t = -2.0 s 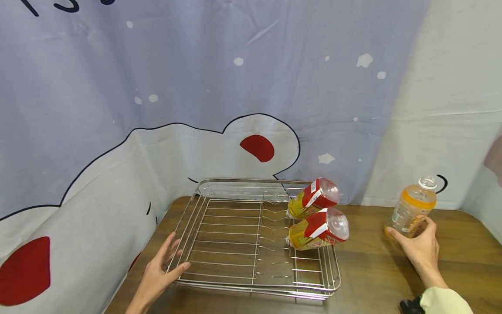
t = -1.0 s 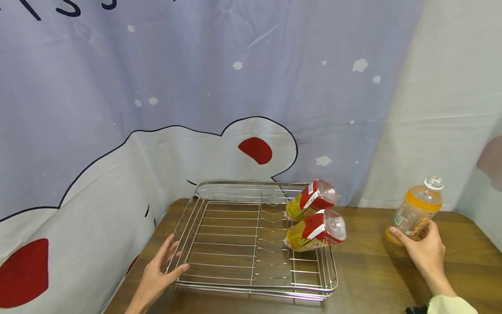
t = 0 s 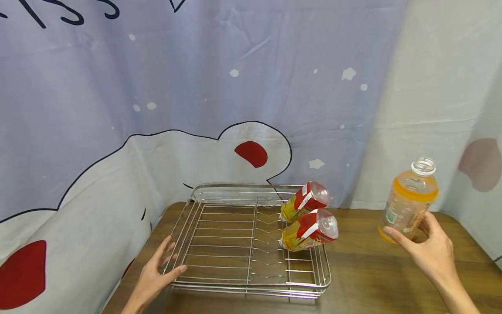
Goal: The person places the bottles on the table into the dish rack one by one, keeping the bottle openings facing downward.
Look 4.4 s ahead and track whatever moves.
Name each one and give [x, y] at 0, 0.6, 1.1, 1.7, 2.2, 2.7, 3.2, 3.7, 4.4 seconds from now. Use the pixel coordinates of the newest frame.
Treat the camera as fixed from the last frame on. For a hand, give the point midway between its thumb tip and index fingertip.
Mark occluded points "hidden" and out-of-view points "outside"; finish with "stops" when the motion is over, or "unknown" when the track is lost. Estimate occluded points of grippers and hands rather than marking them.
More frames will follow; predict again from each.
clear plastic bottle with orange label: [409, 202] [399, 204] [387, 201] [363, 206] [338, 215] [319, 221] [303, 239] [288, 250] [279, 259]
left hand: [176, 246] [176, 244] [179, 239] [196, 236] [206, 235] [213, 234] [220, 239] [233, 247] [249, 257]
right hand: [393, 217] [390, 219] [381, 218] [365, 220] [347, 224] [332, 229] [320, 242] [310, 249] [302, 256]

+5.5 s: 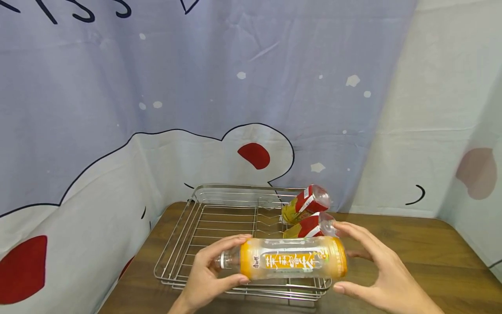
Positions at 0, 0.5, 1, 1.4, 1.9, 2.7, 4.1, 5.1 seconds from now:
clear plastic bottle with orange label: [284, 259] [287, 259] [296, 254] [320, 244] [343, 238] [351, 253] [329, 262] [325, 264]
left hand: [245, 259] [245, 259] [238, 248] [215, 236] [198, 234] [179, 239] [177, 247] [177, 246]
right hand: [329, 253] [327, 258] [336, 252] [359, 244] [385, 241] [387, 247] [344, 252] [343, 256]

